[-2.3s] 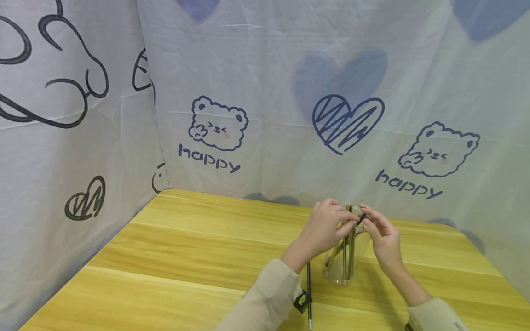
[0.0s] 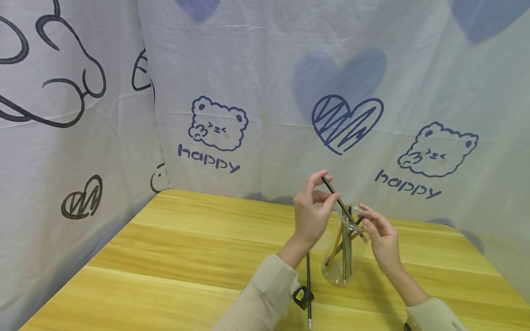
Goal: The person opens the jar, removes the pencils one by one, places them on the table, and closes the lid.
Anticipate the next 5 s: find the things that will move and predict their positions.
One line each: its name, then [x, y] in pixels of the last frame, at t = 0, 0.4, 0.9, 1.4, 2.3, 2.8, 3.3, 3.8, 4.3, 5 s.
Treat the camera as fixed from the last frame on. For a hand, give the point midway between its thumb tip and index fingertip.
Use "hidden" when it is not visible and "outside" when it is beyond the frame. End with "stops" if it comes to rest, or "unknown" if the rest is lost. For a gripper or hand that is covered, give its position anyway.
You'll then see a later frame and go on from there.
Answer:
black striped pencil: [344, 209] [332, 196] [320, 184] [319, 193] [313, 223] [310, 241] [306, 257] [304, 269] [304, 278] [304, 285]
left hand: [330, 182] [319, 175] [304, 163] [304, 166] [302, 186] [305, 204] [304, 220] [302, 231] [302, 240] [301, 249]

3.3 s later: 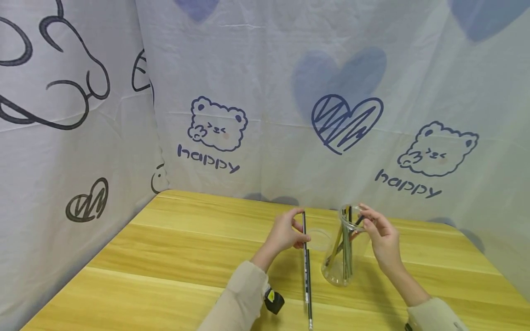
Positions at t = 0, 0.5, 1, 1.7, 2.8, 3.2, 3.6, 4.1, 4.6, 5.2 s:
black striped pencil: [306, 257] [304, 269] [304, 278] [304, 285] stops
left hand: [304, 220] [301, 231] [302, 240] [301, 249] [301, 254] [305, 240] [315, 225] [326, 214] [333, 210] [339, 207]

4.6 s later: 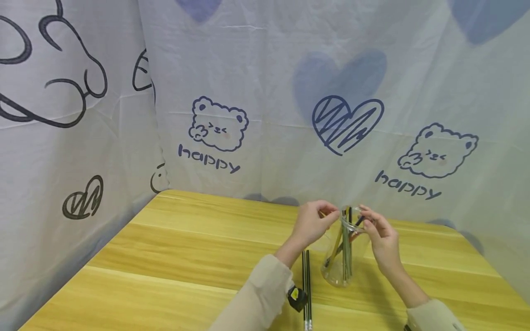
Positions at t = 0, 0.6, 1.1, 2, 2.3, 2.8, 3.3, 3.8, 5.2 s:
left hand: [334, 211] [340, 208] [343, 215] [352, 221] [356, 222] [353, 222] [351, 221] [351, 221] [345, 200]

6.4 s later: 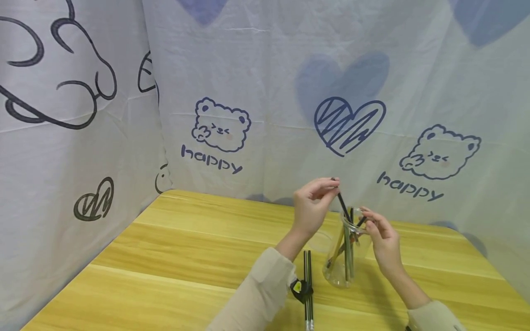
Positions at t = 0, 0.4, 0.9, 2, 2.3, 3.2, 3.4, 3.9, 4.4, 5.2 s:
dark blue striped pencil: [346, 211] [340, 200] [334, 196] [316, 212] [313, 225] [305, 246] [305, 250] [304, 262] [302, 272] [301, 284]
left hand: [334, 187] [324, 175] [309, 166] [299, 180] [300, 189] [299, 205] [300, 210] [301, 221] [300, 233] [300, 245]

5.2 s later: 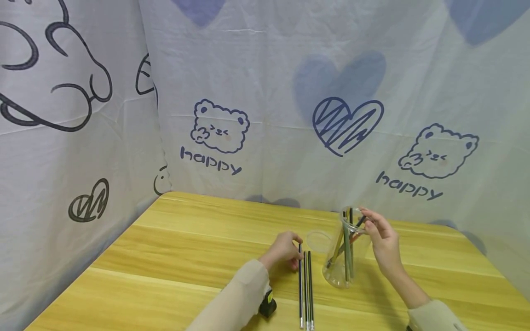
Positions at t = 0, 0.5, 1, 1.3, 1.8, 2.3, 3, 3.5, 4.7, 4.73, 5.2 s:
left hand: [299, 246] [300, 250] [300, 252] [300, 253] [298, 249] [304, 238] [319, 218] [330, 209] [344, 219] [344, 219] [348, 225]

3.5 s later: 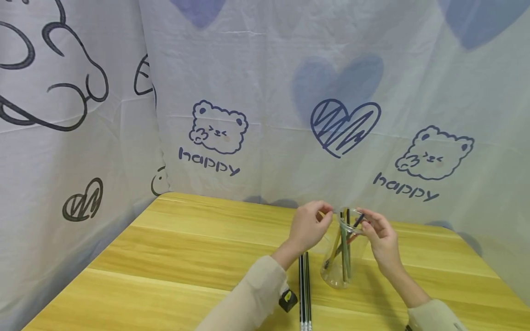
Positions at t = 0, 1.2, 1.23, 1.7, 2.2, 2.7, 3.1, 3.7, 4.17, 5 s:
teal green pencil: [346, 254] [346, 254] [346, 254] [349, 251] [352, 244] [351, 240] [349, 234] [345, 216] [341, 206] [325, 190]
left hand: [328, 210] [341, 220] [341, 220] [345, 226] [349, 210] [353, 214] [346, 205] [338, 195] [333, 186] [309, 169]

